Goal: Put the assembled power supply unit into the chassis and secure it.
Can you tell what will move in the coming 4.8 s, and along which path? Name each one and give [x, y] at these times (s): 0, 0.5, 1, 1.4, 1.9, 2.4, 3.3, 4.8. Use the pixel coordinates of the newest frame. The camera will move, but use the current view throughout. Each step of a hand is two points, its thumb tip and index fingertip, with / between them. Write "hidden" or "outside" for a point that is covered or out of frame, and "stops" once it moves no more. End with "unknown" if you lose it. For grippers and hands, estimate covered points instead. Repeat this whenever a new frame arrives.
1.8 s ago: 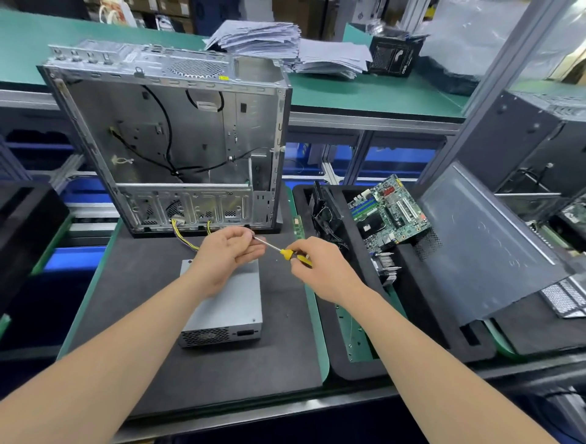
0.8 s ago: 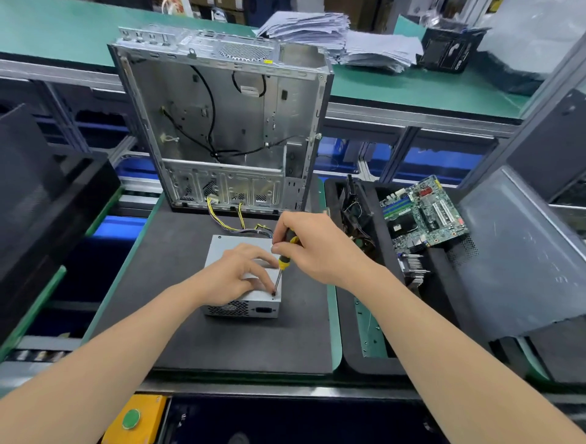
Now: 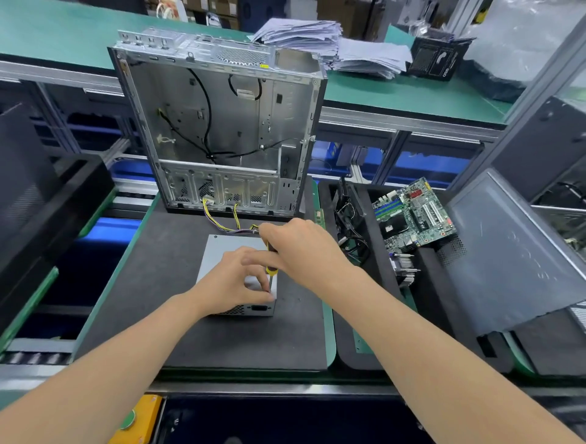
right hand: [245, 258]/[280, 246] [246, 241]/[288, 246] [282, 253]/[266, 260] [246, 230]/[294, 237] [250, 244]/[288, 242] [280, 251]/[270, 255] [257, 250]/[289, 249] [242, 248]/[287, 241]

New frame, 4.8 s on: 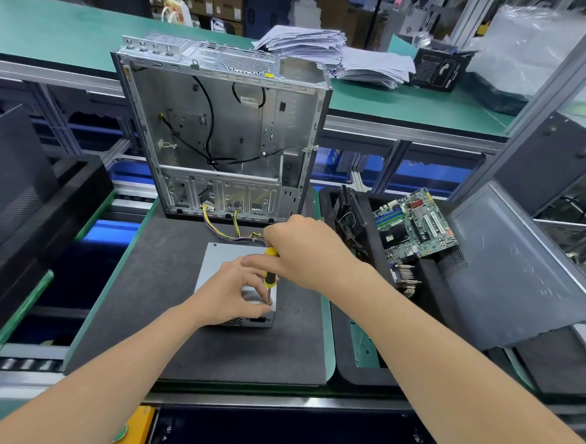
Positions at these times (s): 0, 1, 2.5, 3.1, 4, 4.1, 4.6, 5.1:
yellow-handled screwdriver: [270, 277] [286, 229] [264, 235] [263, 229] [219, 250] [202, 270] outside outside
grey power supply unit: [235, 284] [235, 284] [239, 282] [232, 264] [237, 251] stops
left hand: [271, 309]/[269, 305] [267, 307]/[266, 266] [212, 249]/[226, 240] [206, 290]/[221, 228] [214, 259]/[219, 256] [197, 275]/[202, 271] outside outside
right hand: [242, 260]/[288, 254] [300, 210]/[308, 218] [254, 263]/[271, 249] [234, 267]/[263, 245] [218, 252]/[218, 254] [200, 269]/[198, 272] outside outside

